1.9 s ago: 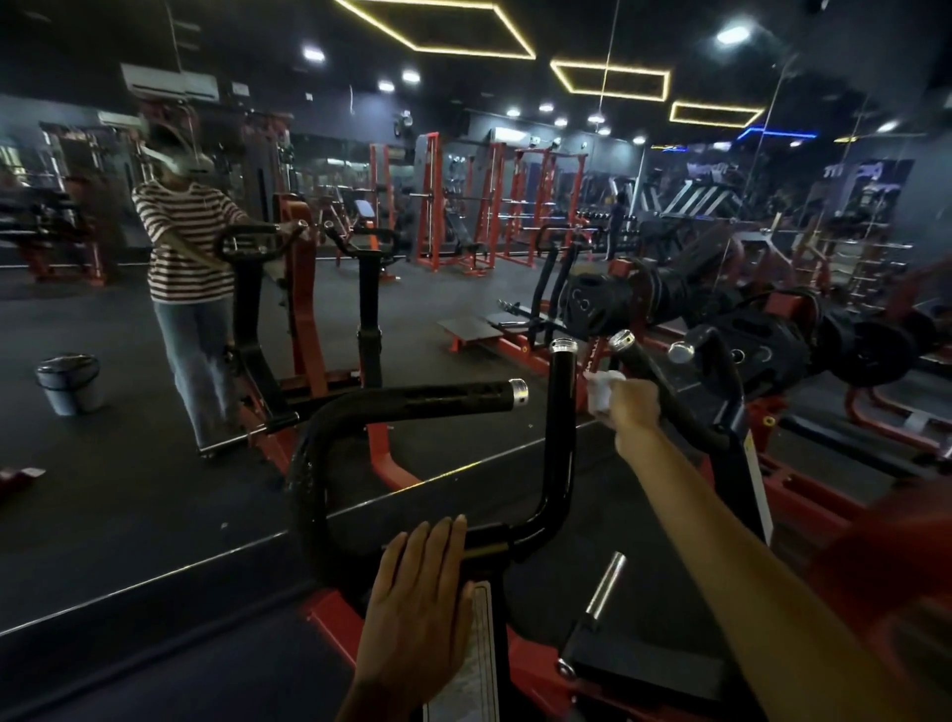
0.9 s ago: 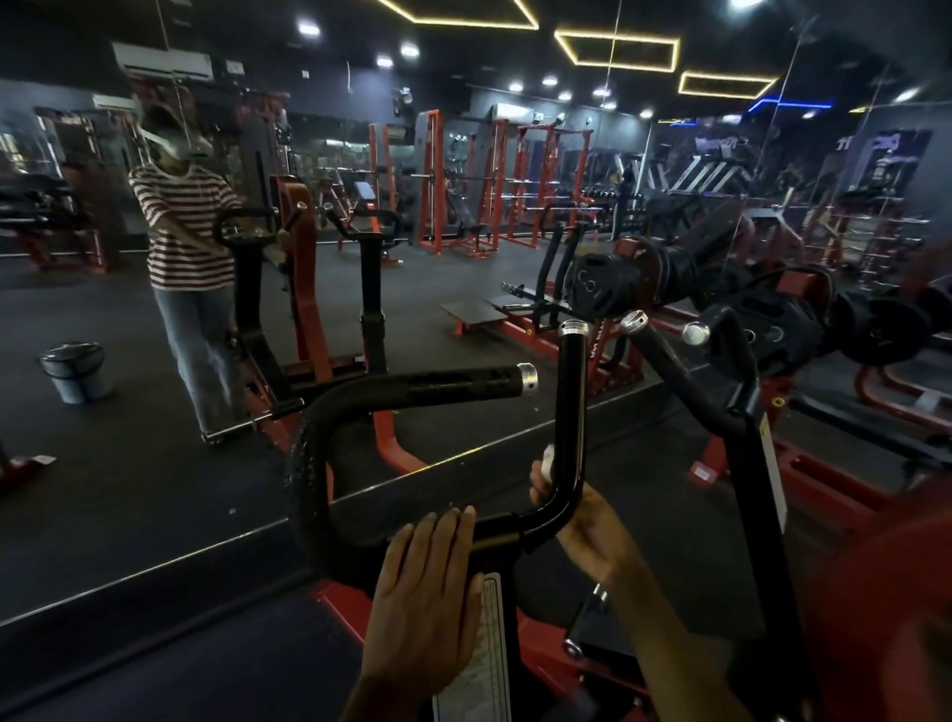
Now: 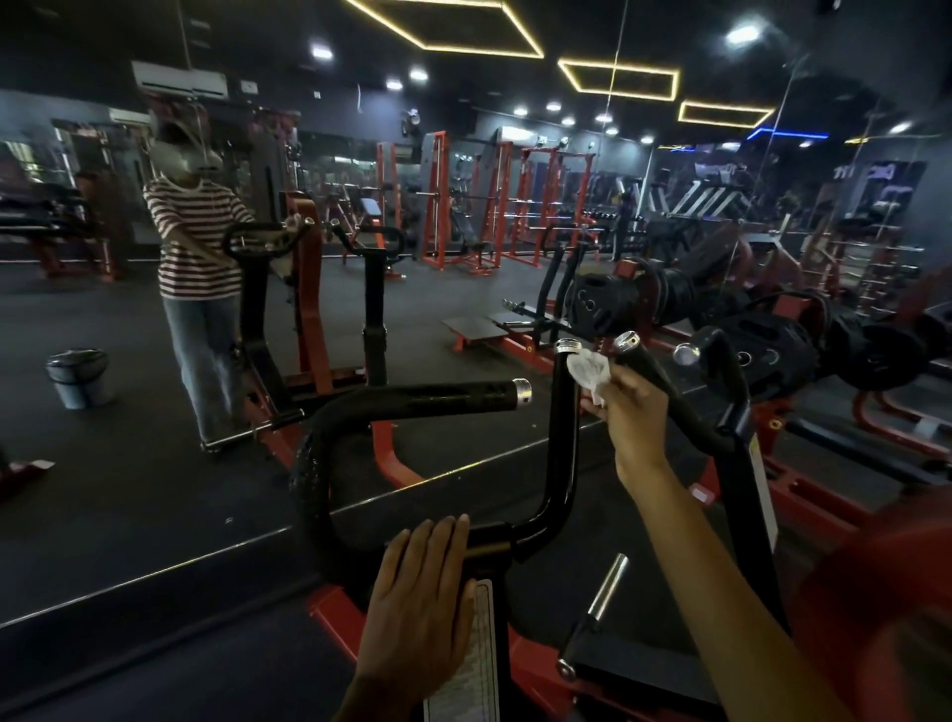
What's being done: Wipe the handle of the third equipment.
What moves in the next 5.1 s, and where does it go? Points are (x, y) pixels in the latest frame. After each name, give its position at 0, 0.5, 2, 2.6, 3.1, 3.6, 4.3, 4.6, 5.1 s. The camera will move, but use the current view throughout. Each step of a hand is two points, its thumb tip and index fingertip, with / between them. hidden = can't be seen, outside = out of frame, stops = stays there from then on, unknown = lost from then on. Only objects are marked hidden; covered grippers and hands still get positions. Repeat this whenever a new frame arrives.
small white wipe: (589, 372) (502, 381) hidden (441, 373) (348, 408) (508, 418) (502, 385) (446, 386) (334, 409)
left hand: (464, 574)/(449, 527) (454, 624)/(445, 549) (341, 495)/(314, 420) (332, 501)/(314, 424) (331, 502)/(315, 425) (329, 502)/(317, 424) (331, 500)/(315, 426) (311, 492)/(307, 420) (272, 397)/(307, 348)
right hand: (595, 383)/(583, 366) (503, 403)/(505, 385) (351, 387)/(329, 374) (444, 383)/(428, 364) (353, 446)/(345, 420) (511, 455)/(507, 428) (501, 407)/(503, 379) (445, 410)/(433, 380) (338, 436)/(335, 400)

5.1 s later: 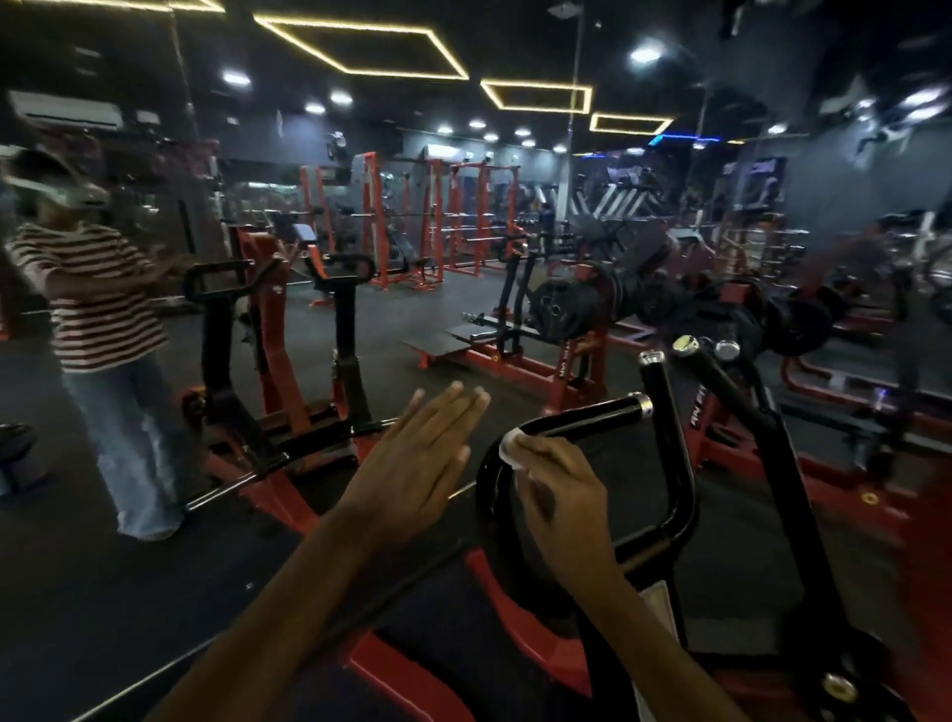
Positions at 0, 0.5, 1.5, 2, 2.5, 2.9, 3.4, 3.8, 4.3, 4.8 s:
small white wipe: (512, 447) (496, 481) (521, 569) (524, 565) (527, 561) (486, 458) (533, 589) (481, 472) (513, 567) (522, 469)
left hand: (465, 445)/(480, 393) (545, 418)/(575, 394) (547, 439)/(596, 408) (547, 426)/(590, 412) (546, 429)/(594, 415) (544, 429)/(591, 413) (546, 430)/(594, 415) (545, 428)/(593, 413) (545, 427)/(594, 415) (540, 432)/(574, 400)
right hand: (522, 471)/(513, 438) (509, 510)/(493, 478) (493, 595)/(532, 575) unknown

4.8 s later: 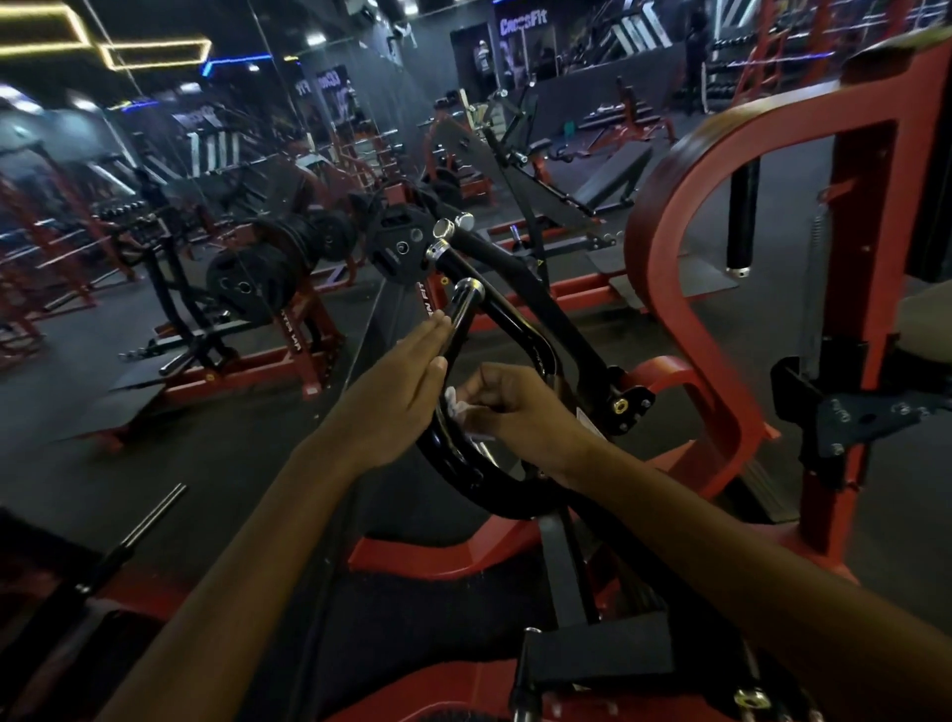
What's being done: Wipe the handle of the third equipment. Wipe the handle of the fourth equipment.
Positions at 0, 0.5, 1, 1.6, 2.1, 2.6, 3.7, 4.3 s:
small white wipe: (455, 405) (473, 424) (492, 445) (533, 451) (484, 492) (257, 721) (245, 404) (307, 334)
left hand: (442, 360)/(445, 310) (452, 381)/(428, 331) (471, 400)/(429, 348) (481, 397)/(434, 344) (419, 563)/(376, 502) outside (192, 440)/(200, 414) (274, 359)/(284, 339)
right hand: (457, 412)/(459, 411) (527, 469)/(511, 483) (514, 448)/(523, 463) (551, 446)/(531, 447) (488, 494)/(471, 498) (242, 718)/(267, 717) (243, 396)/(246, 393) (307, 331)/(305, 328)

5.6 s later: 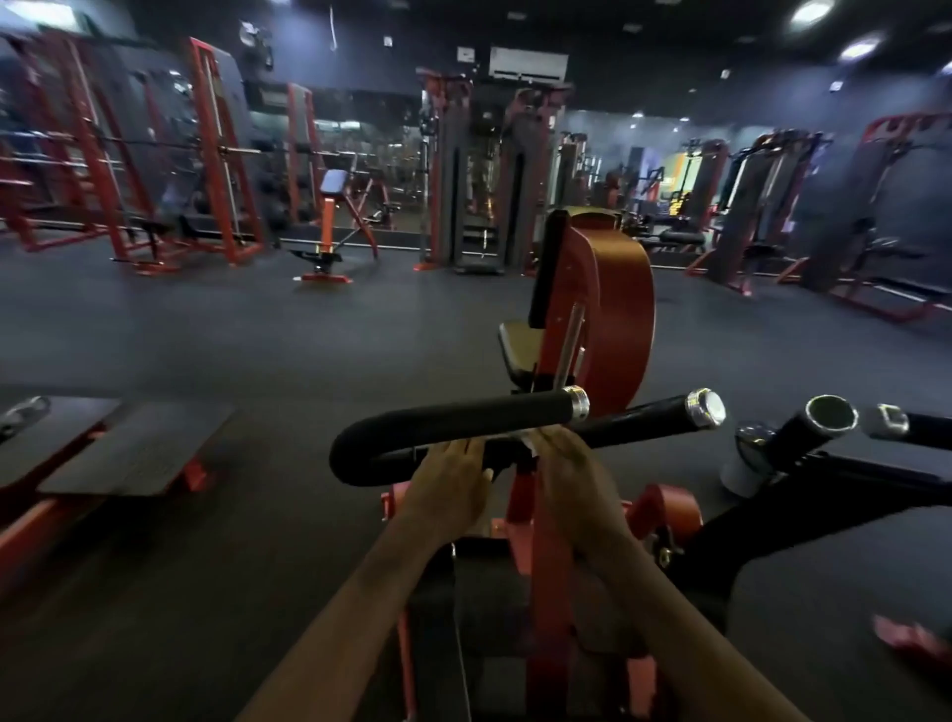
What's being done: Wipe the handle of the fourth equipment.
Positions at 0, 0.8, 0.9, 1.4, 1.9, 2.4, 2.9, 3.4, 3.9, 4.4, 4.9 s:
small white wipe: (530, 442) (587, 426) (609, 417) (725, 394) (508, 445) (546, 432) (652, 412) (433, 400) (486, 396) (461, 402) (560, 407)
left hand: (493, 462)/(488, 419) (467, 484)/(468, 430) (468, 485)/(468, 432) (476, 477)/(469, 427) (471, 491)/(468, 439) (470, 502)/(463, 446) (460, 514)/(455, 452) (368, 479)/(360, 408) (373, 454)/(367, 399) (379, 457)/(368, 401) (369, 453)/(371, 400)
right hand: (542, 469)/(532, 432) (621, 444)/(610, 445) (652, 438)/(635, 431) (768, 442)/(751, 384) (526, 457)/(517, 437) (585, 480)/(576, 475) (698, 436)/(676, 419) (438, 430)/(446, 411) (506, 449)/(501, 390) (460, 438)/(452, 401) (556, 439)/(562, 403)

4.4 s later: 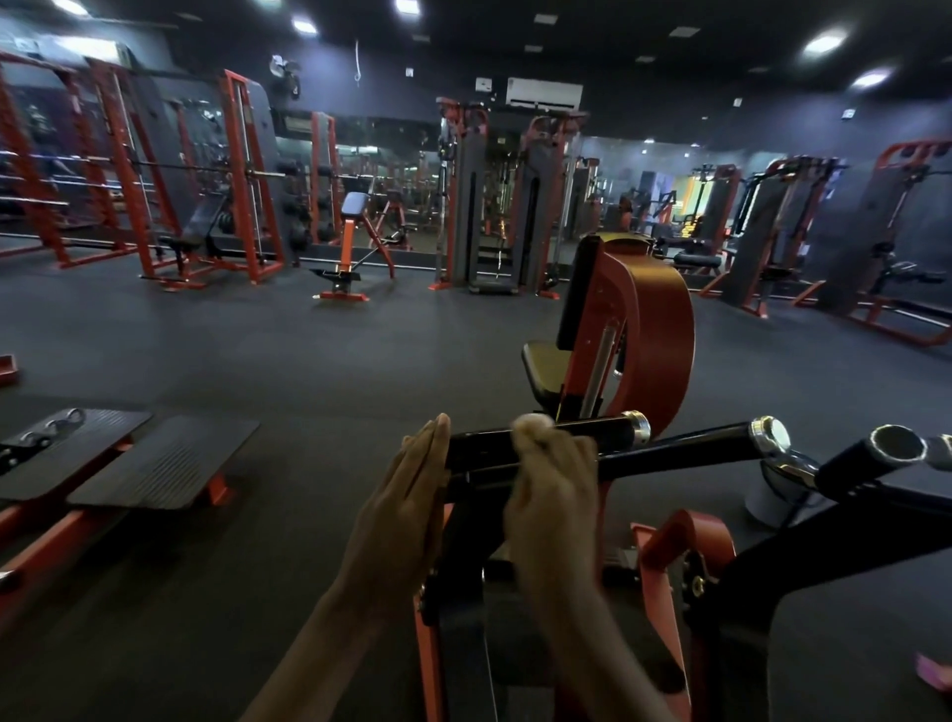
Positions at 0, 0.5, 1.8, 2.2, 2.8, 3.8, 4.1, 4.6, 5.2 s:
small white wipe: (530, 426) (624, 432) (572, 412) (558, 413) (535, 413) (278, 370) (344, 367) (403, 363) (461, 431)
left hand: (458, 479)/(441, 423) (445, 475)/(441, 422) (443, 475)/(438, 423) (441, 472)/(439, 419) (418, 480)/(427, 426) (209, 376)/(219, 347) (338, 345)/(359, 331) (440, 397)/(466, 394) (445, 455)/(499, 481)
right hand: (529, 461)/(522, 425) (620, 463)/(627, 429) (587, 403)/(579, 414) (462, 416)/(461, 435) (561, 417)/(538, 409) (276, 375)/(278, 371) (344, 365)/(354, 377) (393, 369)/(407, 366) (448, 442)/(461, 436)

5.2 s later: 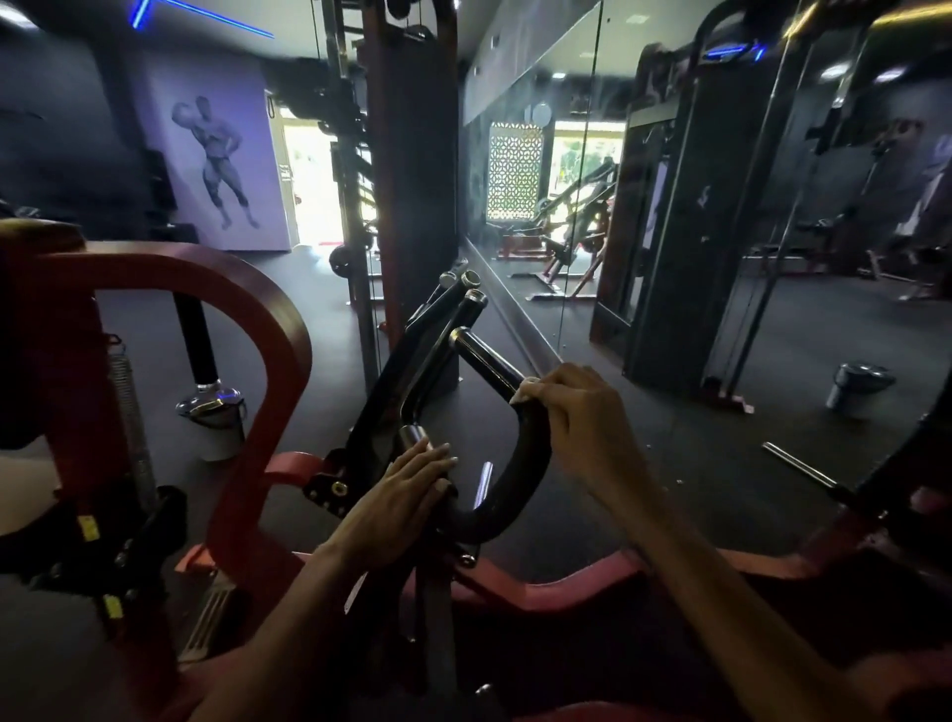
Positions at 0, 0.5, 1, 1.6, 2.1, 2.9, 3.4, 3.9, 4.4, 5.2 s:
small white wipe: (524, 392) (494, 500) (441, 497) (524, 415) (468, 508) hidden hidden (509, 395) (519, 414) (538, 448)
left hand: (447, 479)/(456, 453) (439, 471)/(456, 467) (428, 463)/(454, 460) (430, 462)/(454, 463) (429, 463)/(452, 467) (420, 459)/(431, 473) (418, 458)/(440, 477) (416, 459)/(433, 476) stops
right hand: (537, 401)/(523, 396) (485, 527)/(485, 501) (416, 572)/(421, 549) (537, 449)/(526, 421) (449, 578)/(450, 540) (517, 491)/(499, 488) (425, 477)/(434, 452) (521, 432)/(519, 420) (460, 545)/(460, 507) (545, 440)/(554, 408)

